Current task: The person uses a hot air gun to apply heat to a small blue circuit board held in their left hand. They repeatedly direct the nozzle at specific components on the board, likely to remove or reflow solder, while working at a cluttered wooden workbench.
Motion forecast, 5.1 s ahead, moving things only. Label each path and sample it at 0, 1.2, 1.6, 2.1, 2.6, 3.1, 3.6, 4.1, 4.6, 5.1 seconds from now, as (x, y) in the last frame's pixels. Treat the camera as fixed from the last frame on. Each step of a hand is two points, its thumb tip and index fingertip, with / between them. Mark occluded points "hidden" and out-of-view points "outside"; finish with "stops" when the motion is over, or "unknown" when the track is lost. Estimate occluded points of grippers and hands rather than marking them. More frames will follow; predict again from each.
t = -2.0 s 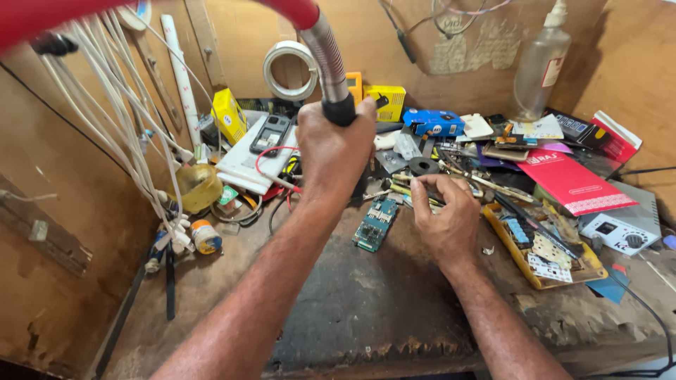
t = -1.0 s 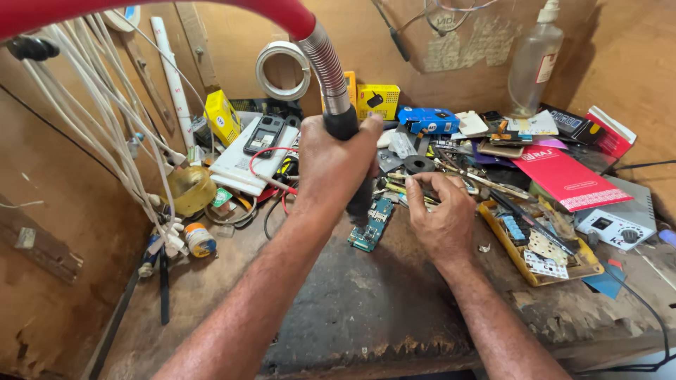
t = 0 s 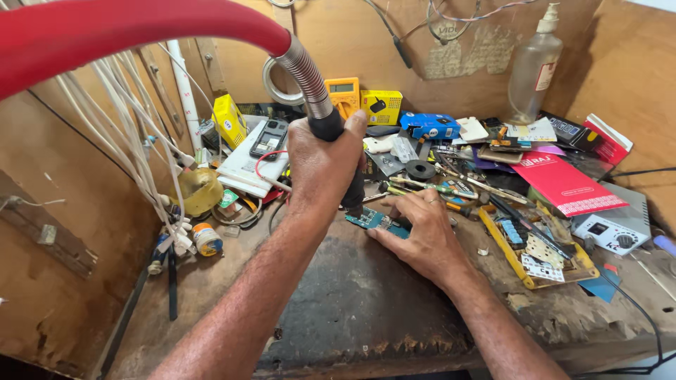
hot air gun with red hose: (326, 126) (345, 120) (340, 117) (344, 118) (338, 122) (331, 117) (337, 114) (341, 119) (343, 123) (332, 119)
left hand: (363, 114)/(363, 140) (375, 110)/(372, 143) (373, 109)/(371, 140) (373, 110)/(371, 142) (373, 112)/(370, 143) (366, 106)/(365, 140) (369, 108)/(369, 140) (372, 110)/(368, 143) (380, 111)/(373, 145) (368, 107)/(364, 140)
right hand: (374, 234)/(383, 205) (399, 195)/(412, 187) (403, 193)/(414, 186) (403, 194)/(415, 188) (402, 195)/(414, 190) (404, 195)/(414, 192) (403, 196)/(414, 192) (403, 194)/(414, 191) (403, 194)/(414, 191) (399, 198)/(409, 202)

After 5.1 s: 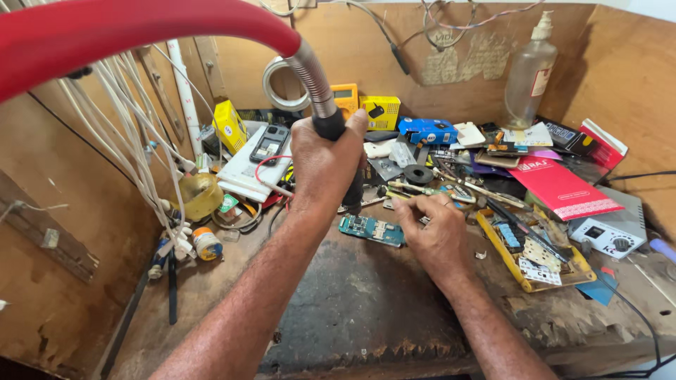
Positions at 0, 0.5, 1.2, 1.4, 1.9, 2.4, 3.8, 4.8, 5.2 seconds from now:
hot air gun with red hose: (330, 126) (317, 129) (313, 133) (323, 134) (337, 131) (328, 131) (320, 128) (329, 119) (320, 131)
small blue circuit board: (372, 230) (350, 243) stops
left hand: (364, 114)/(360, 146) (352, 114)/(353, 143) (351, 120)/(352, 144) (356, 125)/(355, 151) (367, 121)/(362, 153) (363, 121)/(358, 151) (353, 114)/(354, 145) (362, 107)/(360, 139) (359, 115)/(360, 146)
right hand: (396, 203)/(405, 207) (393, 214)/(384, 223) (412, 195)/(396, 202) (412, 193)/(405, 201) (405, 195)/(404, 206) (406, 194)/(406, 208) (418, 189)/(410, 200) stops

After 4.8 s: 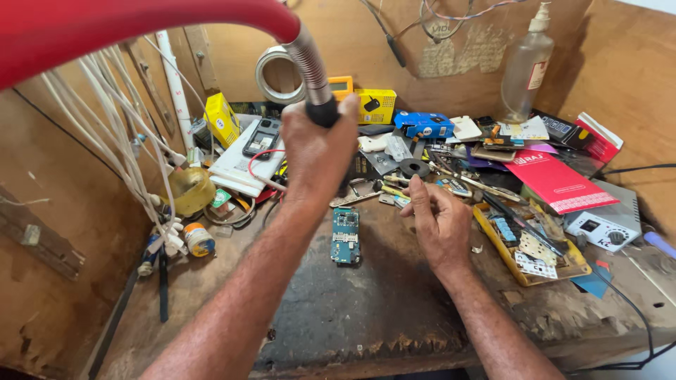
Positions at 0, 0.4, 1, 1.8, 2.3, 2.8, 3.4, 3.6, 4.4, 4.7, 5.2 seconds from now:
hot air gun with red hose: (322, 112) (312, 124) (320, 128) (313, 127) (315, 118) (322, 122) (374, 157) (385, 160) (391, 145) (399, 134) (407, 124)
small blue circuit board: (344, 235) (344, 235) (344, 235) (344, 235) (344, 235) (344, 235) hidden hidden (355, 225) (351, 231) (348, 230)
left hand: (355, 100)/(353, 133) (353, 108)/(353, 139) (356, 115)/(354, 149) (351, 110)/(349, 142) (352, 107)/(351, 137) (359, 109)/(355, 141) (422, 141)/(402, 124) (432, 149)/(403, 128) (342, 245)/(338, 201) (342, 241)/(330, 205) (340, 237)/(327, 203)
right hand: (414, 183)/(406, 196) (413, 183)/(406, 196) (413, 184)/(405, 196) (413, 184)/(405, 198) (414, 182)/(405, 195) (414, 182)/(406, 196) (388, 201)/(398, 142) (395, 193)/(389, 144) (373, 169)/(394, 156) (373, 157)/(383, 152) (374, 140)/(382, 146)

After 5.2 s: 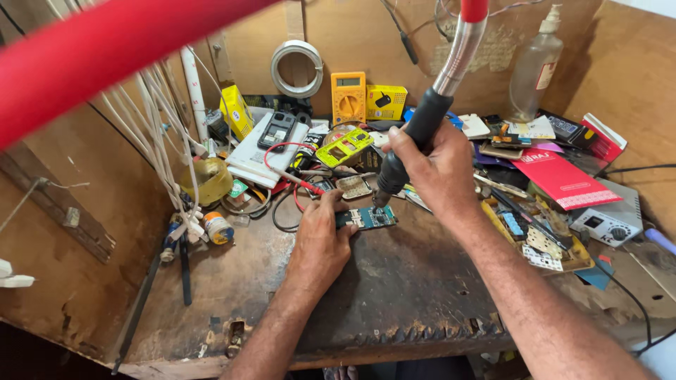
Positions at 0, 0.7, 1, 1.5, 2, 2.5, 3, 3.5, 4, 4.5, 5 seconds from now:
hot air gun with red hose: (428, 116) (427, 118) (409, 138) (363, 161) (357, 151) (322, 134) (344, 123) (354, 125) (338, 123) (339, 118) (345, 123)
left hand: (352, 226)/(340, 192) (352, 224)/(339, 192) (354, 207)/(341, 184) (398, 142)/(373, 119) (382, 131)/(381, 120) (360, 108)/(357, 140) (379, 102)/(374, 136) (388, 103)/(380, 132) (382, 102)/(379, 131) (380, 104)/(373, 133) (381, 107)/(376, 136)
right hand: (394, 130)/(400, 137) (395, 131)/(407, 135) (389, 146)/(414, 138) (385, 181)/(391, 171) (386, 178)/(410, 133) (418, 178)/(435, 171) (418, 175)/(435, 169) (418, 176)/(435, 172) (421, 174)/(436, 170) stops

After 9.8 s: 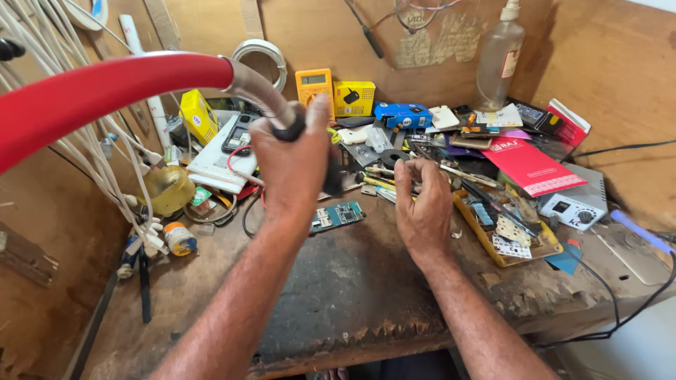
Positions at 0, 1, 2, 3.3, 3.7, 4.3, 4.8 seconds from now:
hot air gun with red hose: (288, 127) (296, 133) (301, 138) (279, 131) (294, 132) stops
left hand: (323, 105)/(326, 144) (326, 108)/(325, 141) (335, 112)/(331, 142) (322, 108)/(320, 141) (322, 110)/(315, 131) (326, 104)/(325, 133) (329, 98)/(331, 126)

